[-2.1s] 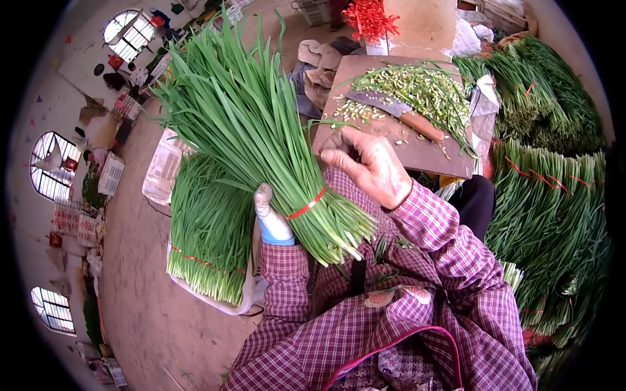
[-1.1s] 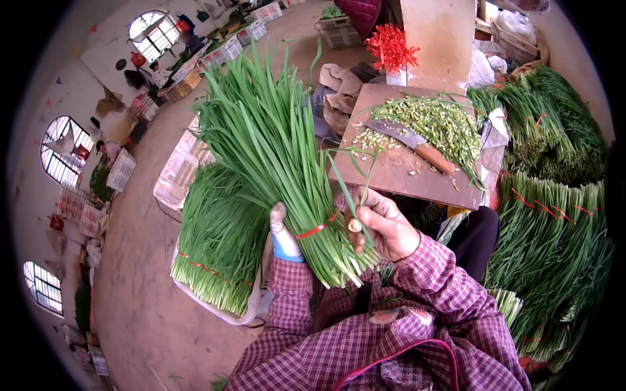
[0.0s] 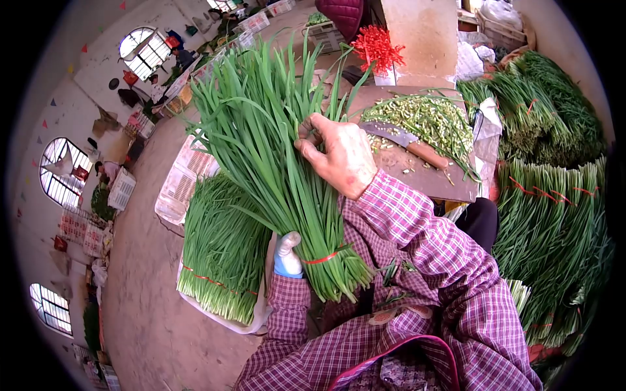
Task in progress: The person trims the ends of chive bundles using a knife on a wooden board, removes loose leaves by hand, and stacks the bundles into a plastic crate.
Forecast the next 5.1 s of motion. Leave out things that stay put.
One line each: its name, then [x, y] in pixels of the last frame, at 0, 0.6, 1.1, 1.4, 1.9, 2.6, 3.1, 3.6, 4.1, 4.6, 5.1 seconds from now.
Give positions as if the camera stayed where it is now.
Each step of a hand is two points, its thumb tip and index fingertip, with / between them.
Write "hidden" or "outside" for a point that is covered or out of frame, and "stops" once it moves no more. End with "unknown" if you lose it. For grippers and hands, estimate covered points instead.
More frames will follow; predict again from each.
chive bundle tied with red band: [289, 186] [292, 188] [296, 189] [292, 188] [295, 188] [294, 190] [294, 193] [301, 199] [304, 199] [303, 209] [304, 199]
left hand: [291, 238]/[302, 216] [293, 238]/[304, 219] [279, 250]/[302, 227] [273, 252]/[296, 228] [279, 256]/[299, 231] [277, 257]/[299, 234] [282, 256]/[296, 232] [286, 247]/[287, 228] [287, 248]/[283, 234] [284, 250]/[283, 233] [285, 241]/[286, 230]
right hand: [304, 145]/[312, 134] [309, 148]/[316, 140] [388, 82]/[372, 97] [365, 145]/[368, 138] [391, 112]/[385, 117] [365, 166]/[366, 161] [402, 141]/[393, 152] [334, 213]/[336, 187] [365, 190]/[356, 169] [341, 224]/[341, 204] [364, 190]/[360, 164]

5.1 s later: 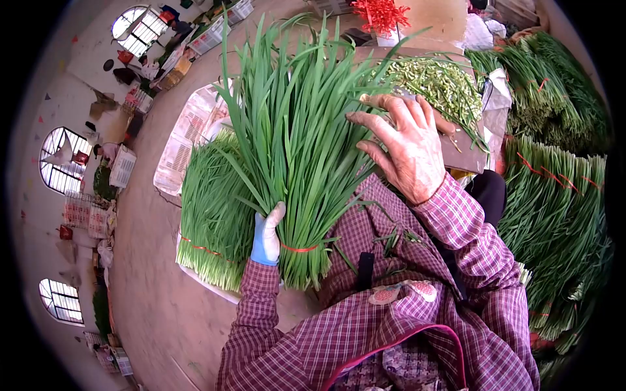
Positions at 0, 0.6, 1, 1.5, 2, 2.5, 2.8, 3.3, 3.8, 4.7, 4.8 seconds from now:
chive bundle tied with red band: [298, 161] [350, 133] [311, 144] [294, 140] [297, 167] [301, 164] [302, 163] [303, 163] [302, 166] [305, 164] [307, 163]
left hand: [278, 207]/[279, 196] [280, 205]/[307, 187] [283, 158]/[299, 143] [261, 174]/[265, 157] [262, 198]/[267, 182] [274, 201]/[273, 187] [274, 201]/[273, 185] [274, 204]/[274, 190] [285, 201]/[279, 187] stops
right hand: [361, 150]/[356, 120] [373, 172]/[358, 154] [345, 187]/[332, 167] [324, 147]/[322, 132] [458, 112]/[453, 102] [362, 136]/[372, 123] [372, 120]/[375, 117] [383, 119]/[390, 110] [360, 138]/[358, 107] [439, 125]/[428, 102] [427, 118]/[420, 98]

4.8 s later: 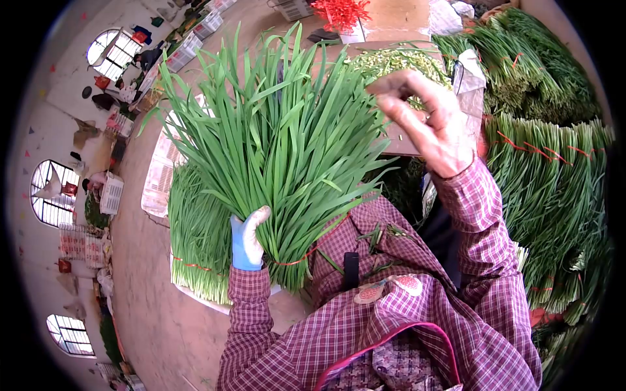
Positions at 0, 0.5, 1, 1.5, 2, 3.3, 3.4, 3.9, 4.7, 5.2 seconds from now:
chive bundle tied with red band: [279, 171] [280, 170] [276, 172] [288, 181] [283, 174] [273, 161] [270, 162] [247, 151] [253, 210] [217, 188]
left hand: [259, 212]/[254, 198] [259, 214]/[254, 200] [254, 211]/[253, 199] [265, 204]/[268, 192] [268, 194]/[269, 180] [220, 137]/[242, 123] [222, 135]/[245, 122] [155, 186]/[195, 159] [184, 229]/[225, 148] [211, 185]/[198, 143]
right hand: [380, 112]/[372, 94] [343, 97]/[339, 101] [324, 166]/[320, 140] [358, 168]/[350, 151] [299, 200]/[298, 191] [308, 185]/[264, 194] [305, 188]/[259, 195] [212, 135]/[239, 74] [276, 172]/[245, 173] [233, 197]/[242, 128]

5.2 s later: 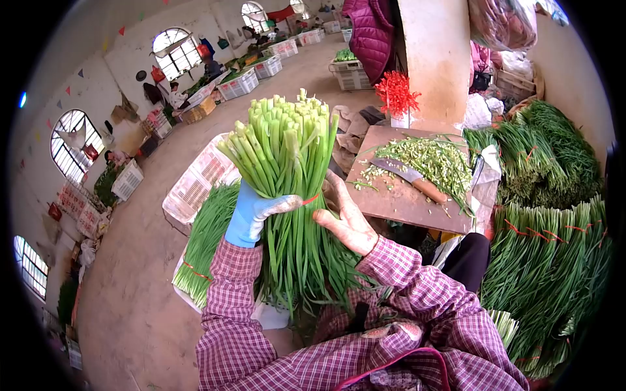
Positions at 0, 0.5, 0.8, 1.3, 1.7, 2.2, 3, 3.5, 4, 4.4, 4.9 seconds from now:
chive bundle tied with red band: [295, 205] [322, 216] [332, 242] [339, 252] [344, 258] [363, 266] [359, 260] [355, 258] [349, 254] [348, 247] [336, 243]
thin loose chive leaf: hidden hidden hidden [363, 177] [380, 181] stops
left hand: [298, 200]/[288, 167] [329, 241]/[294, 186] [312, 235]/[320, 215] [318, 240]/[329, 222] [325, 241]/[336, 232] [359, 263]/[349, 232] [351, 252]/[347, 231] [332, 237]/[343, 229] [333, 239]/[336, 225] [356, 272]/[352, 234] [343, 267]/[326, 229]
right hand: [312, 214]/[322, 170] [320, 251]/[338, 190] [332, 275]/[356, 203] [391, 190]/[384, 183] [384, 193]/[386, 197] [393, 216]/[388, 206] [416, 186]/[421, 182] [381, 210]/[384, 220] [387, 225]/[391, 222] [404, 216]/[407, 218] [389, 240]/[405, 247]

